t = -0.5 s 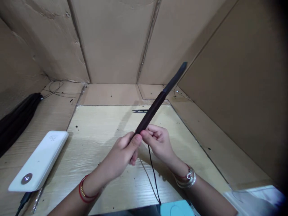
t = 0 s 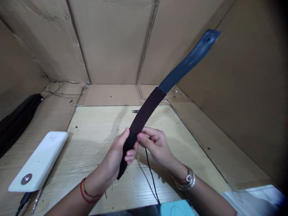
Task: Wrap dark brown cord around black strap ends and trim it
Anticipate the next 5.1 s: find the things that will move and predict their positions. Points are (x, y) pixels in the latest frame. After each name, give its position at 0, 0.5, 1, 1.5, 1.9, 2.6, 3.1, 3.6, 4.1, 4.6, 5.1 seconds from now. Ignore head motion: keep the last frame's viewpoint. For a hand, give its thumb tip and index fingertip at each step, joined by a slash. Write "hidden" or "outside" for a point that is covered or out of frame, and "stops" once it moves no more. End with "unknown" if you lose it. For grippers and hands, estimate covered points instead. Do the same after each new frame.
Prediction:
black plastic strap: (147, 110) (138, 110) (138, 110) (151, 112) (148, 109) (150, 117) (149, 110) (154, 112) (155, 111) (144, 109) (144, 111)
left hand: (129, 126)/(137, 146) (127, 126)/(135, 145) (126, 124)/(134, 144) (135, 127)/(138, 144) (134, 129)/(139, 143) (136, 132)/(144, 151) (138, 132)/(136, 146) (132, 125)/(134, 140) (133, 130)/(139, 155) (136, 130)/(139, 143) (132, 129)/(138, 149)
right hand: (137, 134)/(133, 139) (135, 131)/(131, 134) (135, 132)/(134, 139) (135, 138)/(130, 131) (139, 132)/(133, 133) (144, 136)/(134, 131) (142, 132)/(132, 125) (140, 129)/(140, 142) (142, 137)/(133, 131) (141, 130)/(139, 143) (142, 133)/(136, 144)

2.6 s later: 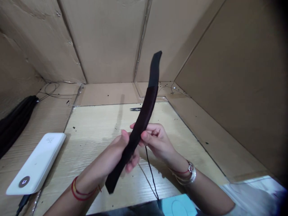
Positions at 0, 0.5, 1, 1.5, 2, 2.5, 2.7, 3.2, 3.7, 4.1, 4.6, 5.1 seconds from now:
black plastic strap: (146, 114) (145, 107) (150, 109) (151, 107) (140, 106) (140, 108) (149, 118) (140, 110) (148, 104) (147, 101) (152, 108) (136, 108)
dark brown cord: (151, 170) (148, 170) (149, 167) (148, 170) (148, 168) (149, 169) (149, 176) (149, 170) (154, 171) (150, 169) (151, 171) (149, 170)
left hand: (132, 130)/(141, 148) (134, 130)/(133, 143) (128, 123)/(132, 138) (129, 128)/(136, 153) (132, 128)/(136, 140) (128, 126)/(135, 147) (131, 131)/(135, 162) (129, 123)/(131, 144) (131, 124)/(135, 139) (128, 121)/(133, 138) (131, 127)/(137, 150) (128, 124)/(131, 147)
right hand: (139, 133)/(130, 129) (138, 130)/(128, 123) (136, 127)/(137, 140) (137, 134)/(129, 129) (138, 128)/(136, 140) (138, 130)/(133, 142) (141, 141)/(128, 133) (134, 128)/(135, 137) (134, 127)/(135, 137) (135, 127)/(130, 125) (135, 136)/(128, 130) (133, 130)/(126, 135)

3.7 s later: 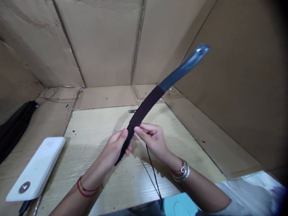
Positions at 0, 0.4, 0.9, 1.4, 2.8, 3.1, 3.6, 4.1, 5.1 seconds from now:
black plastic strap: (146, 106) (144, 103) (149, 109) (134, 110) (137, 111) (136, 111) (136, 113) (134, 112) (138, 109)
left hand: (130, 125)/(135, 140) (127, 123)/(132, 139) (130, 129)/(137, 150) (127, 125)/(130, 147) (130, 127)/(135, 142) (128, 130)/(133, 145) (130, 130)/(132, 149) (130, 129)/(130, 149) (129, 130)/(135, 143)
right hand: (133, 128)/(135, 138) (134, 128)/(129, 127) (134, 137)/(128, 132) (132, 131)/(126, 136) (138, 126)/(135, 133) (135, 130)/(137, 135) (136, 131)/(138, 135) (136, 130)/(138, 133) (133, 131)/(131, 132)

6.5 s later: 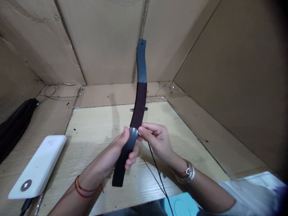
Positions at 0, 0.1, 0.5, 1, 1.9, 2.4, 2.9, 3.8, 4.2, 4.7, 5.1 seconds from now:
black plastic strap: (140, 108) (140, 107) (138, 108) (142, 110) (140, 108) (140, 110) (139, 113) (139, 110) (152, 116) (142, 109) (138, 110)
dark brown cord: (158, 169) (159, 169) (155, 167) (156, 168) (156, 168) (158, 169) (158, 171) (155, 172) (166, 180) (154, 172) (156, 173)
left hand: (130, 125)/(137, 144) (134, 127)/(135, 140) (131, 127)/(135, 143) (139, 132)/(137, 142) (131, 124)/(133, 141) (129, 124)/(138, 148) (130, 126)/(136, 147) (126, 123)/(136, 146) (127, 129)/(136, 156) (121, 121)/(130, 145) (125, 122)/(133, 149)
right hand: (137, 128)/(136, 138) (137, 127)/(136, 133) (138, 127)/(140, 132) (135, 129)/(136, 132) (133, 131)/(135, 130) (134, 133)/(138, 133) (137, 135)/(137, 134) (134, 135)/(135, 134) (138, 146)/(128, 136) (131, 138)/(124, 126) (131, 134)/(131, 136)

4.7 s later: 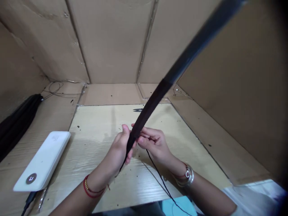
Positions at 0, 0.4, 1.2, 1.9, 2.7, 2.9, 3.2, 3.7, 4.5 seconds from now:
black plastic strap: (147, 110) (144, 111) (136, 111) (136, 111) (145, 113) (143, 113) (138, 110) (135, 110) (133, 110)
left hand: (126, 121)/(134, 145) (131, 123)/(137, 149) (132, 125)/(136, 140) (139, 127)/(137, 140) (133, 125)/(139, 142) (135, 124)/(138, 138) (130, 125)/(137, 132) (125, 123)/(138, 125) (131, 128)/(139, 128)
right hand: (136, 139)/(129, 126) (137, 135)/(135, 136) (139, 132)/(142, 137) (141, 131)/(143, 136) (134, 137)/(133, 132) (131, 138)/(129, 129) (132, 135)/(135, 130) (136, 134)/(141, 137) (134, 140)/(140, 138)

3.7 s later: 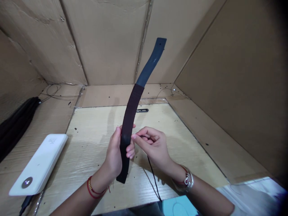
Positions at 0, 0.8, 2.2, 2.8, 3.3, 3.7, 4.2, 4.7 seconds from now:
black plastic strap: (131, 111) (129, 110) (117, 112) (122, 106) (125, 109) (126, 110) stops
dark brown cord: (153, 175) (155, 174) (144, 173) (133, 175) (131, 176) (130, 177) (131, 177) (133, 177)
black thread snips: (141, 111) (141, 111) (141, 111) (139, 113) (143, 124) (144, 132) (139, 135) (139, 137)
left hand: (121, 123)/(135, 126) (127, 129)/(136, 128) (123, 131)/(122, 127) (123, 124)/(129, 126) (125, 124)/(129, 131) (126, 125)/(130, 131) (128, 127)/(133, 133) (126, 128)/(133, 128)
right hand: (131, 135)/(136, 138) (129, 140)/(137, 139) (129, 144)/(128, 139) (139, 113)/(140, 113) (143, 125)/(139, 124) (139, 134)/(140, 129) (136, 137)/(136, 134) (137, 139)/(137, 139)

